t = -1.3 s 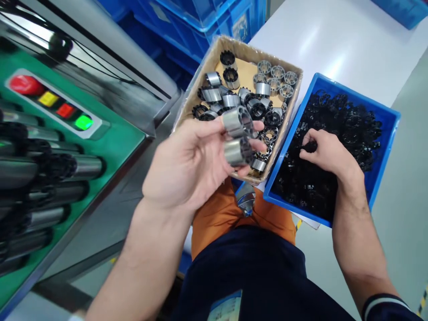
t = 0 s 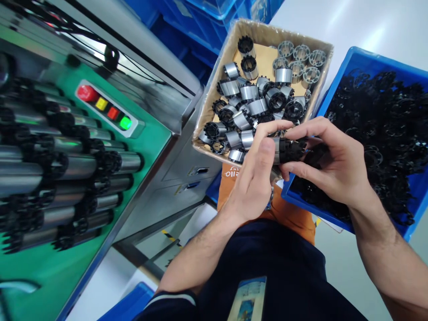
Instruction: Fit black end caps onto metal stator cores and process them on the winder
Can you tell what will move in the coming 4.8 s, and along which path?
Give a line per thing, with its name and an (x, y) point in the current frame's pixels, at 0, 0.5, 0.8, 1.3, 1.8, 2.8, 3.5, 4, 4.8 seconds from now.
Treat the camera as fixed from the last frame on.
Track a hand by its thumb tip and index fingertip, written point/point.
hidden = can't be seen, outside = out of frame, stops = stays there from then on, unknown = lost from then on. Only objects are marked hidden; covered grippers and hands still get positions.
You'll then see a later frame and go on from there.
silver metal stator core: (275, 150) (272, 158) (266, 154) (261, 163) (267, 155) hidden (262, 55) stops
silver metal stator core: (273, 176) hidden hidden hidden (264, 178) hidden (261, 101) (257, 155) (278, 154)
black plastic end cap: (289, 150) (285, 157) (276, 161) (253, 168) hidden hidden hidden hidden hidden
black plastic end cap: (316, 155) (312, 159) (323, 144) (302, 158) (284, 153) hidden (261, 49) stops
black plastic end cap: hidden hidden hidden hidden hidden (336, 142) (341, 136) (312, 143) (292, 155)
black plastic end cap: hidden hidden hidden hidden hidden hidden hidden (347, 145) (331, 156)
left hand: (275, 133)/(290, 130) (280, 139)/(280, 120) (259, 139)/(274, 149) (297, 162)/(284, 162) (262, 134)/(275, 144) unknown
right hand: (276, 168)/(279, 140) (271, 177)/(275, 146) (286, 156)/(291, 130) (273, 168)/(272, 127) (274, 178)/(276, 142) (321, 148)/(319, 136) (336, 140)/(325, 129) (303, 145)/(312, 134) (296, 147)/(288, 152)

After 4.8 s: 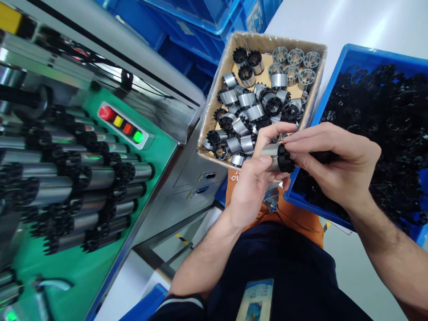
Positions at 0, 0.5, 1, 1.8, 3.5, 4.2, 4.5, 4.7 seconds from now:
silver metal stator core: (272, 158) (271, 161) (270, 167) (261, 158) hidden hidden (247, 79) (247, 79)
silver metal stator core: hidden hidden hidden hidden (273, 55) (264, 15) (263, 149) (256, 162)
silver metal stator core: hidden hidden hidden hidden hidden (270, 65) (258, 179) (259, 187)
black plastic end cap: (286, 158) (285, 162) (269, 175) hidden hidden hidden hidden hidden
black plastic end cap: (324, 157) hidden hidden (286, 153) hidden hidden (246, 76) (246, 76)
black plastic end cap: hidden hidden hidden hidden hidden (338, 139) (342, 136) (319, 132)
left hand: (277, 148)/(291, 130) (276, 149)/(295, 143) (311, 171)/(288, 167) (247, 133)/(274, 150) (275, 69)/(273, 56) (286, 55)/(268, 46) (265, 143)/(272, 151) (280, 162)/(271, 153)
right hand: (289, 149)/(281, 155) (288, 160)/(278, 170) unknown

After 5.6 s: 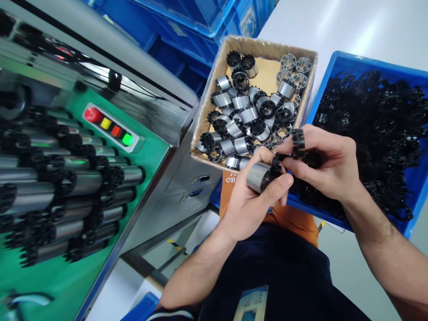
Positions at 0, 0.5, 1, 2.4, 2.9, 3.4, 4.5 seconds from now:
silver metal stator core: (258, 177) (265, 167) (269, 165) (265, 159) (262, 161) (243, 80) (253, 83)
silver metal stator core: (263, 188) (269, 188) (271, 185) (265, 184) (261, 184) hidden (229, 186)
black plastic end cap: (274, 169) (277, 167) (277, 164) hidden hidden (230, 83) hidden
black plastic end cap: (298, 143) (300, 145) (296, 150) (276, 159) (272, 160) hidden (253, 80)
left hand: (300, 180)/(278, 179) (267, 150)/(278, 137) (267, 152)/(278, 133) (261, 140)/(279, 136) (257, 137)/(281, 145) (255, 81)/(244, 72) (211, 147)/(254, 182)
right hand: (277, 162)/(278, 159) (276, 160)/(268, 156) (275, 154)/(269, 158) (270, 180)/(271, 150) (270, 183)/(267, 164) (309, 149)/(308, 136) (306, 142)/(308, 135)

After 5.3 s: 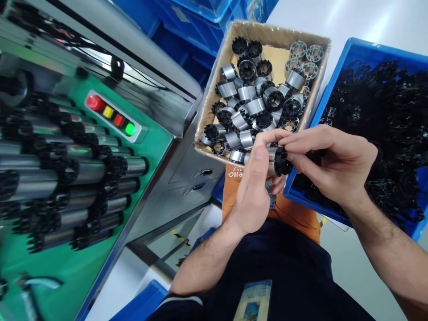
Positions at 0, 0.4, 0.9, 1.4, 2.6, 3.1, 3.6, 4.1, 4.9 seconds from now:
silver metal stator core: (270, 161) (273, 167) (263, 163) (264, 150) (255, 69) (261, 63) (267, 58) (272, 53) (272, 53)
silver metal stator core: hidden hidden hidden hidden hidden (296, 54) (298, 5) (266, 163) (265, 165)
silver metal stator core: hidden hidden hidden hidden hidden hidden (292, 38) (256, 184) hidden
black plastic end cap: (282, 161) (281, 168) (249, 162) hidden (241, 64) hidden hidden hidden hidden
black plastic end cap: (316, 158) (322, 152) (330, 144) (286, 140) (266, 67) (268, 60) (270, 54) (271, 47) (271, 47)
black plastic end cap: hidden hidden hidden hidden hidden hidden (334, 143) (360, 120) (294, 138)
left hand: (264, 134)/(290, 142) (266, 148)/(290, 154) (260, 132)/(273, 152) (256, 125)/(273, 138) (271, 59)/(262, 55) (288, 71)/(289, 51) (291, 46)/(294, 9) (263, 155)/(272, 158) (302, 167)/(286, 146)
right hand: (287, 151)/(280, 156) (284, 168)/(275, 177) (326, 118)/(312, 130) (288, 161)/(287, 127) (310, 132)/(325, 85) (376, 134)/(404, 107) (330, 146)/(321, 135) (340, 128)/(339, 117) (281, 163)/(284, 122)

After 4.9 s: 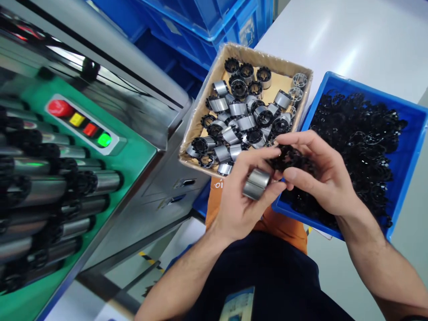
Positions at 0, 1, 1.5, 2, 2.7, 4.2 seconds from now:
silver metal stator core: (256, 183) (256, 183) (237, 176) (248, 183) (230, 178) (225, 97)
black plastic end cap: (284, 160) (285, 173) (285, 166) (266, 181) (238, 187) (215, 101)
black plastic end cap: (304, 166) (310, 146) (309, 161) (287, 181) (289, 161) hidden
left hand: (290, 185)/(275, 164) (287, 179)/(276, 179) (251, 170)/(261, 173) (254, 178)/(269, 157) (212, 149)/(238, 170) (239, 100)/(222, 85)
right hand: (272, 184)/(274, 144) (292, 173)/(295, 154) (272, 196)/(283, 174) (257, 211)/(269, 206) (278, 182)/(267, 182) (313, 159)/(316, 146)

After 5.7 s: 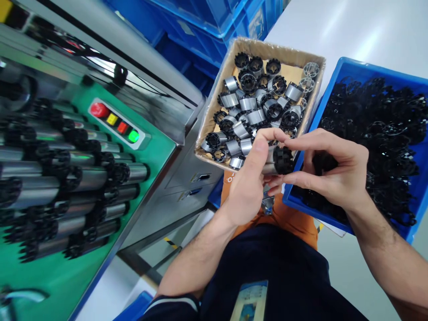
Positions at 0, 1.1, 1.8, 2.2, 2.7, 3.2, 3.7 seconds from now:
silver metal stator core: (270, 160) (268, 165) (270, 167) (260, 164) (262, 162) (265, 165) (269, 169)
black plastic end cap: (283, 160) (276, 159) (272, 156) (259, 153) (258, 158) (258, 164) (257, 172)
black plastic end cap: (324, 162) (326, 152) (304, 159) (290, 163) (275, 165) (278, 160) (284, 168)
left hand: (272, 133)/(287, 145) (277, 154)/(282, 165) (290, 152)/(289, 163) (239, 152)/(275, 151) (238, 148)/(277, 158) unknown
right hand: (276, 188)/(279, 148) (300, 175)/(293, 134) (294, 163)/(270, 147) (283, 168)/(287, 153) (282, 164)/(274, 164) (271, 190)/(278, 158) (278, 192)/(284, 168)

